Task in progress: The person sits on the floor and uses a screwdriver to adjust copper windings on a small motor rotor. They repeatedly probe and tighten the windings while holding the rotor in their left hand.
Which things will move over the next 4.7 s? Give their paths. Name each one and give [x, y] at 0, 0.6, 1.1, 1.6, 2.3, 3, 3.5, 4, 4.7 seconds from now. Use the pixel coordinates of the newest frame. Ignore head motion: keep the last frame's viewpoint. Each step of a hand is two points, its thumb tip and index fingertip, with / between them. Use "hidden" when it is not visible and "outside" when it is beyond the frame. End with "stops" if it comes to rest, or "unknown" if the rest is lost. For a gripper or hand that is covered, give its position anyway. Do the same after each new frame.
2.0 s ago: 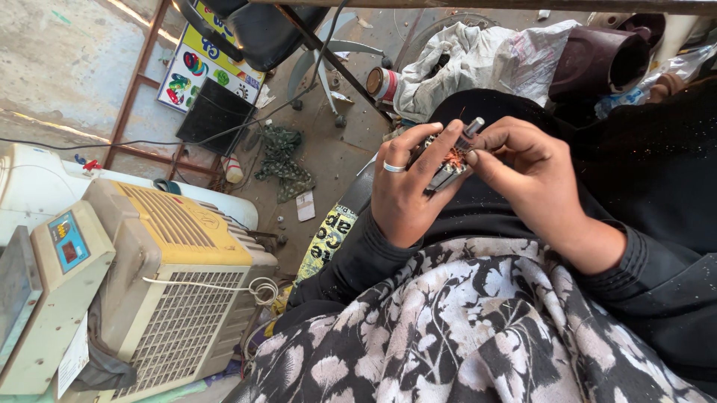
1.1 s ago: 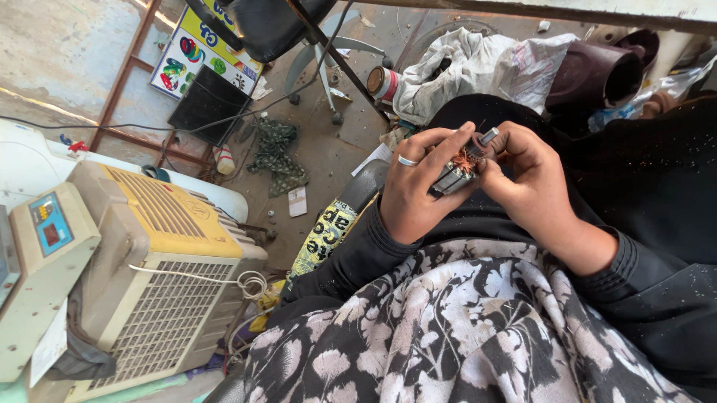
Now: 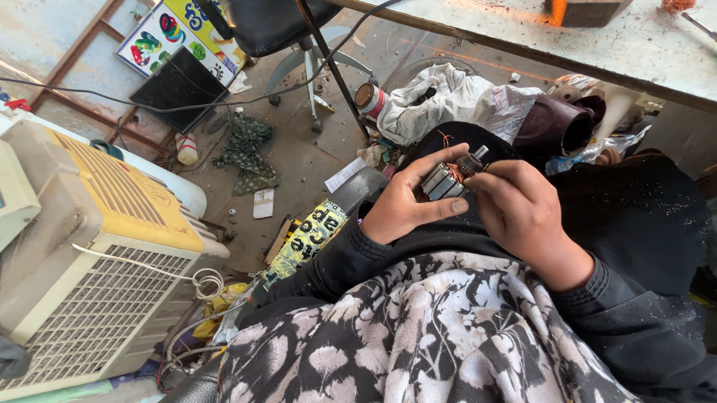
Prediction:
copper-wound motor rotor: [450, 179] [449, 175] [448, 175] [448, 173] [447, 173] [450, 173] [450, 173] [449, 186] [453, 196]
left hand: [462, 207]/[465, 148] [462, 201]/[465, 145] [461, 201]/[464, 144] [460, 196]/[464, 144] [459, 193]/[463, 143] [461, 194]/[465, 145] [457, 193]/[465, 145] [469, 217]/[460, 146] [471, 215]/[454, 153]
right hand: [479, 185]/[473, 176] [480, 187]/[466, 169] [484, 189]/[467, 173] [482, 185]/[473, 175] [478, 186]/[471, 175] [481, 186]/[472, 175] [486, 186]/[477, 175] [480, 202]/[479, 178] [481, 204]/[482, 189]

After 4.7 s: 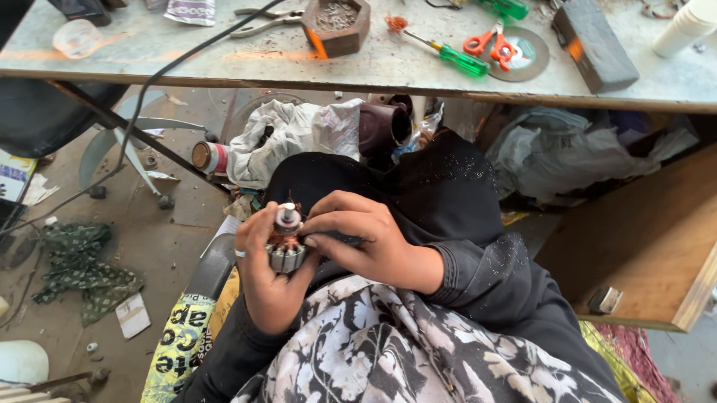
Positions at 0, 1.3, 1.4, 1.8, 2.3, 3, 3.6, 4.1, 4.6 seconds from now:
copper-wound motor rotor: [287, 244] [291, 229] [291, 229] [287, 233] [270, 245] [269, 260] [258, 258] [259, 253] [256, 250]
green-handled screwdriver with yellow collar: [447, 53] [489, 29] [504, 15] [393, 164] [336, 263] [321, 279] [318, 255] [311, 273] [329, 247]
left hand: [317, 248]/[269, 204] [297, 236]/[283, 203] [298, 236]/[286, 203] [301, 240]/[276, 196] [301, 261]/[255, 209] [302, 263]/[250, 222] [295, 261]/[240, 219] [297, 255]/[237, 217] [273, 267]/[243, 203]
right hand: [313, 241]/[305, 229] [492, 44]/[502, 37] [506, 33]/[515, 26] [410, 185]/[397, 142] [377, 282]/[332, 239] [362, 299]/[320, 258] [357, 274]/[318, 233] [353, 287]/[313, 248] [349, 261]/[333, 225]

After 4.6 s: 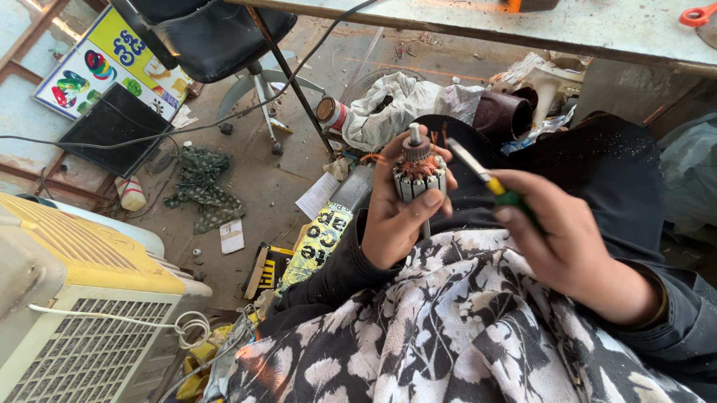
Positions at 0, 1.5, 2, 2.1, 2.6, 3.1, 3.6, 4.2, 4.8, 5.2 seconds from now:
copper-wound motor rotor: [419, 174] [465, 204] [461, 201] [457, 199] [460, 194] [454, 178] [457, 196] [462, 199] [448, 198] [445, 192]
green-handled screwdriver with yellow collar: [496, 187] [498, 256] [524, 202] [532, 193] [538, 184] [523, 190] [529, 200] [527, 210] [504, 229] [523, 214]
left hand: [435, 192]/[417, 129] [466, 222]/[480, 156] [457, 211]/[472, 155] [448, 210]/[468, 152] [482, 225]/[467, 147] [464, 192]/[453, 137] [473, 212]/[460, 157] [472, 212]/[470, 167] [436, 185]/[451, 159] [433, 185]/[447, 155]
right hand: [499, 212]/[496, 171] [498, 227]/[486, 211] [494, 187]/[501, 179] [503, 182]/[506, 173] [487, 189]/[495, 181] [485, 199]/[488, 167] [491, 204]/[492, 193] [496, 207]/[497, 192] [482, 230]/[473, 213] [486, 211]/[485, 202]

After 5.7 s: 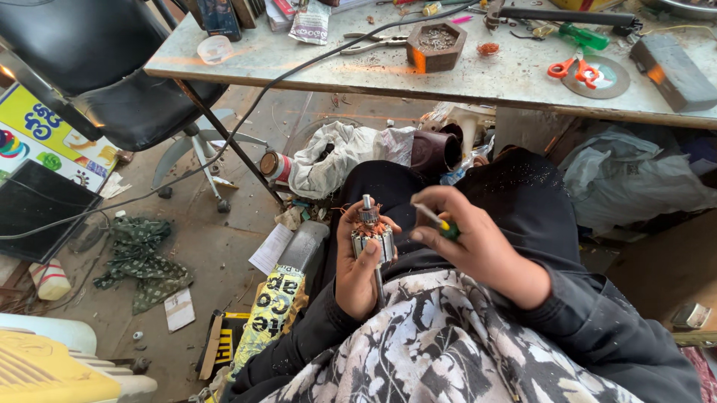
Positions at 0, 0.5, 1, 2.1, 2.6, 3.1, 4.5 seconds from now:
copper-wound motor rotor: [372, 238] [358, 241] [357, 255] [358, 257] [344, 250] [398, 268] [344, 252]
green-handled screwdriver with yellow collar: [441, 224] [422, 239] [427, 245] [426, 255] [398, 253] [452, 260] [417, 260]
left hand: [372, 240]/[367, 202] [368, 246]/[352, 206] [369, 265]/[343, 204] [369, 261]/[363, 210] [339, 250]/[345, 205] [413, 295]/[414, 236] [347, 255]/[353, 200]
right hand: [417, 233]/[419, 206] [443, 261]/[415, 234] [440, 267]/[413, 240] [439, 273]/[410, 248] [406, 271]/[384, 242] [455, 278]/[425, 257] [429, 274]/[402, 249]

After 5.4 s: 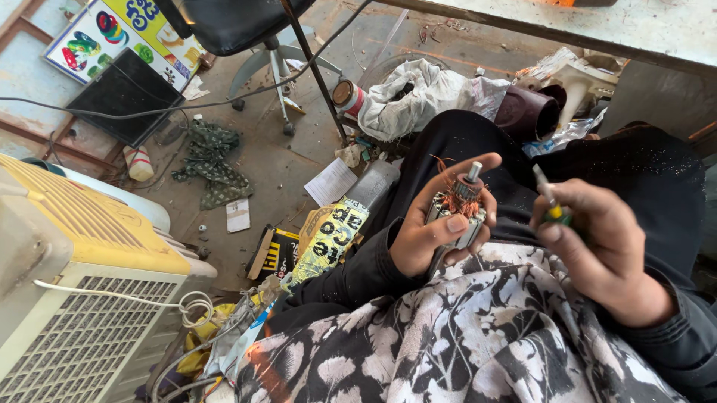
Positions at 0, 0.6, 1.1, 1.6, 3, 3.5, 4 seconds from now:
copper-wound motor rotor: [458, 209] [485, 215] [484, 197] [474, 189] [482, 200] [486, 204] [503, 214]
green-handled screwdriver with yellow collar: [553, 209] [556, 207] [572, 214] [527, 218] [540, 221] [590, 232] [577, 245]
left hand: [463, 221]/[491, 158] [508, 258]/[486, 173] [506, 231]/[472, 147] [502, 211]/[466, 142] [509, 234]/[482, 155] [512, 238]/[488, 159] [520, 246]/[506, 168]
right hand: [548, 229]/[552, 189] [520, 230]/[517, 209] [530, 225]/[535, 217] [535, 238]/[508, 194] [553, 235]/[528, 197] [546, 232]/[558, 211] [531, 239]/[533, 225]

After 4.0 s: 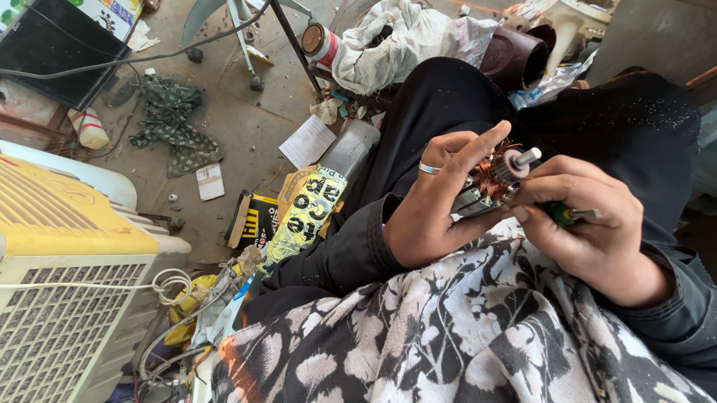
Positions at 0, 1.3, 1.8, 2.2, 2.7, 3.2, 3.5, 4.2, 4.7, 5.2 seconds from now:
copper-wound motor rotor: [490, 182] [495, 164] [500, 166] [526, 146] [511, 71] [465, 94] [463, 103] [472, 116] [448, 138] [448, 140]
green-handled screwdriver with yellow collar: [569, 214] [583, 212] [616, 164] [671, 151] [579, 171] [553, 172] [552, 180] [539, 177] [519, 187] [518, 191]
left hand: [507, 217]/[494, 131] [509, 207]/[496, 127] [515, 206]/[503, 128] [524, 178]/[542, 91] [535, 119]/outside [477, 145]/[446, 36] [482, 153]/[439, 53] [482, 158]/[470, 62] [479, 164]/[477, 80] [477, 167]/[476, 87]
right hand: [519, 208]/[522, 193] [527, 197]/[534, 183] [562, 162]/[568, 156] [608, 136]/[620, 132] [548, 196]/[546, 133] [545, 212]/[545, 136] [548, 210]/[544, 140] [542, 210]/[529, 145] [530, 220]/[502, 161] [535, 222]/[505, 164]

